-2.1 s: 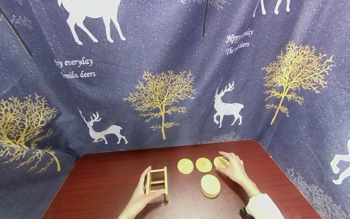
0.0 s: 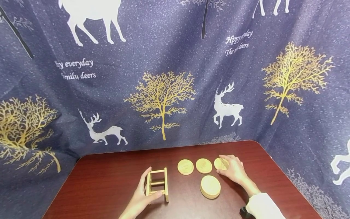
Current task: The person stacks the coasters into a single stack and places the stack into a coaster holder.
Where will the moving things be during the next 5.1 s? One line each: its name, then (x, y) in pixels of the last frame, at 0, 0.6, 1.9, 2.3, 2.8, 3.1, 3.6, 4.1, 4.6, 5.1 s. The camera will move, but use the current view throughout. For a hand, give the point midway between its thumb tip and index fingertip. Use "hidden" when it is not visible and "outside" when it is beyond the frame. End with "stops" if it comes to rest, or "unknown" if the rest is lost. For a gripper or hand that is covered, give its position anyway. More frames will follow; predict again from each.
round wooden coaster: (221, 164) (222, 164) (221, 164) (221, 165) (221, 166) (221, 165) (221, 167) (220, 167) (219, 169) (218, 171)
right hand: (218, 165) (218, 165) (218, 166) (218, 166) (218, 166) (217, 166) (217, 166) (216, 167) (215, 169) (213, 171)

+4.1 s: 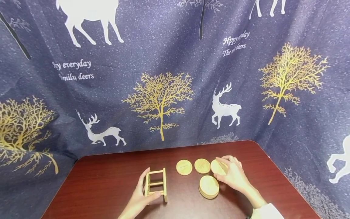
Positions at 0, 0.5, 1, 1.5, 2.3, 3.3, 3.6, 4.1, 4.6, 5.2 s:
round wooden coaster: (219, 167) (218, 169) (217, 171) (215, 173) (214, 177) (212, 180) (211, 182) (210, 183) stops
right hand: (215, 167) (213, 169) (212, 171) (212, 173) (210, 177) (207, 182) (206, 182) (204, 184) stops

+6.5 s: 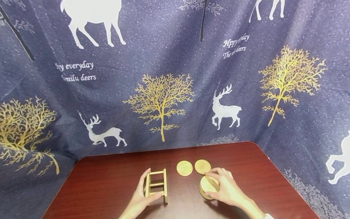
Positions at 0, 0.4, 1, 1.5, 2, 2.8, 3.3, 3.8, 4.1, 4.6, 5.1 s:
right hand: (204, 185) (204, 178) (203, 171) (202, 169) (203, 164) (203, 162) (203, 164) (203, 164) (203, 164) stops

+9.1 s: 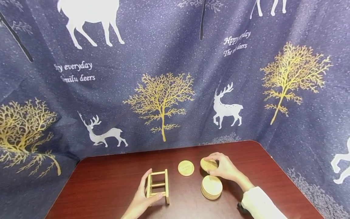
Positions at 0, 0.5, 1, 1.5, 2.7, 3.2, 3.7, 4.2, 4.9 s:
round wooden coaster: (209, 165) (209, 167) (209, 168) (210, 172) (211, 177) (212, 180) (212, 181) stops
right hand: (206, 167) (206, 168) (207, 170) (207, 174) (208, 181) (209, 184) (209, 186) stops

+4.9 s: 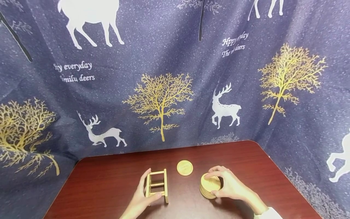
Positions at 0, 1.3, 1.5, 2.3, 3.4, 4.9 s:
right hand: (208, 187) (201, 184) (199, 182) (190, 177) (187, 173) (184, 166)

